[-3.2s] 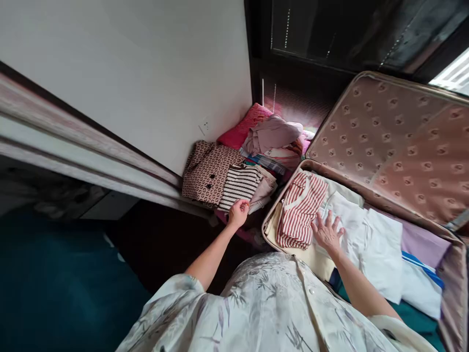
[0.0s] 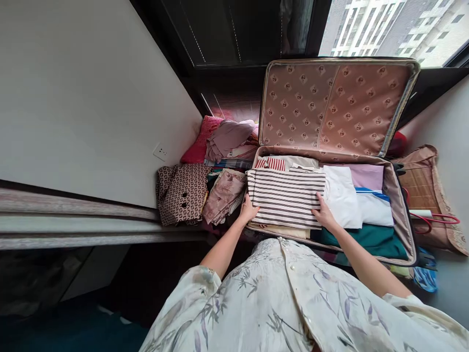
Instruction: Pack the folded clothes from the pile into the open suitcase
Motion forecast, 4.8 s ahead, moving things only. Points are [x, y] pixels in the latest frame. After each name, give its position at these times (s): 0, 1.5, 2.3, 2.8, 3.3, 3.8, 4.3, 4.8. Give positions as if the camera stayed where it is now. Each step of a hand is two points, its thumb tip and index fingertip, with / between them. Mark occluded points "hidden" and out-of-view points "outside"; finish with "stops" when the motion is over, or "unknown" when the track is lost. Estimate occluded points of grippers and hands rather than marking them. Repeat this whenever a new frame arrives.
red and white striped T-shirt: [271, 164] [271, 164] [271, 164] [271, 164] [268, 184] [256, 183] [285, 192] [325, 206]
black and white striped garment: [286, 198] [283, 200] [288, 199] [292, 193] [315, 189] [316, 188] [325, 174] [325, 174]
right hand: [313, 207]/[316, 190] [295, 208]/[296, 195] [273, 224]/[272, 202] [280, 195]/[281, 190] [332, 192]/[331, 190] [333, 192]/[342, 188] [296, 199]/[297, 185] [356, 202]/[356, 202]

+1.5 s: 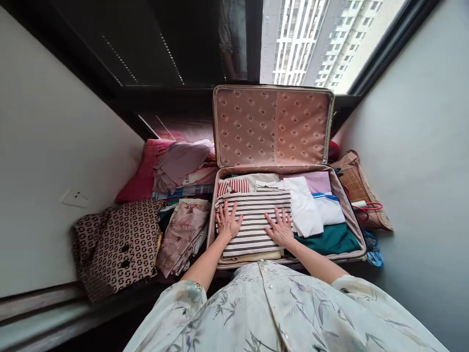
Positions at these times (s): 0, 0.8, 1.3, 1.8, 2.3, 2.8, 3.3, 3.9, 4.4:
red and white striped T-shirt: [234, 186] [234, 186] [234, 186] [236, 207] [222, 210] [253, 217] [292, 218] [285, 221] [293, 222]
black and white striped garment: [254, 223] [257, 224] [259, 220] [281, 206] [281, 205] [285, 199] stops
left hand: [240, 216]/[235, 203] [233, 255]/[240, 233] [218, 231]/[219, 223] [252, 241]/[249, 222] [206, 214]/[213, 213] [260, 222]/[263, 210] [275, 247]/[274, 222] [266, 208]/[264, 207] [284, 203]/[278, 203]
right hand: [266, 228]/[265, 213] [247, 254]/[242, 229] [249, 221]/[249, 214] [296, 204]/[294, 202] [296, 204]/[303, 198] [264, 226]/[263, 210] [316, 210]/[316, 209] [308, 217]/[304, 203] [278, 192]/[280, 191]

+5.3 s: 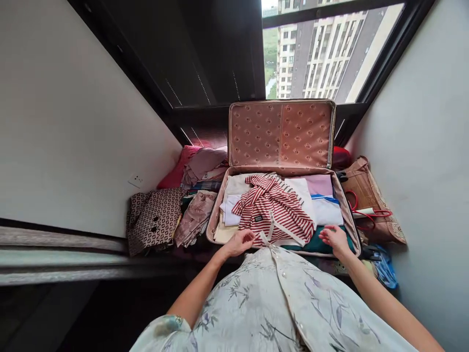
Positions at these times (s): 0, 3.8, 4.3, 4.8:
red and white striped T-shirt: [273, 209] [253, 150] [246, 111] [251, 147]
left hand: [253, 228]/[254, 224] [86, 69]/[100, 80] [42, 26]/[76, 45] [181, 79]/[171, 61]

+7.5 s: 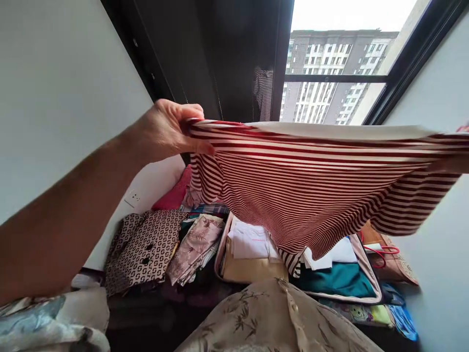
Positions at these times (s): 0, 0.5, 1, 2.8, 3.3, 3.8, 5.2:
red and white striped T-shirt: [311, 181] [293, 156] [285, 222] [308, 192] [315, 217] [305, 153] [301, 219]

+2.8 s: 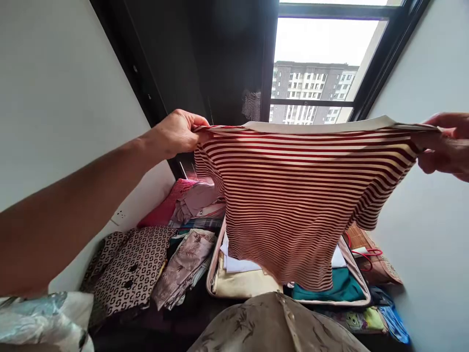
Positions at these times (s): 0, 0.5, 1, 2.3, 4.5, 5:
red and white striped T-shirt: [293, 196] [298, 214] [288, 163] [288, 219] [267, 247] [268, 249]
left hand: [219, 138]/[213, 138] [228, 156]/[221, 146] [237, 99]/[239, 100] unknown

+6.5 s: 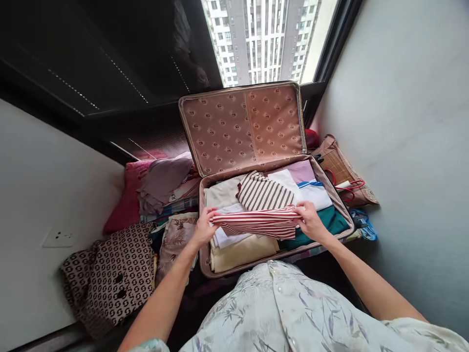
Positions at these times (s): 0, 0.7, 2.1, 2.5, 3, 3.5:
red and white striped T-shirt: [256, 223] [315, 194] stops
black and white striped garment: [264, 193] [264, 193] [267, 201] [251, 212] [245, 224] [250, 225]
left hand: [223, 223]/[223, 218] [310, 166]/[307, 160] [256, 212]/[247, 209] [202, 235]/[213, 230] [229, 222]/[215, 210] [232, 219]/[227, 207]
right hand: [295, 218]/[290, 215] [333, 212]/[335, 208] unknown

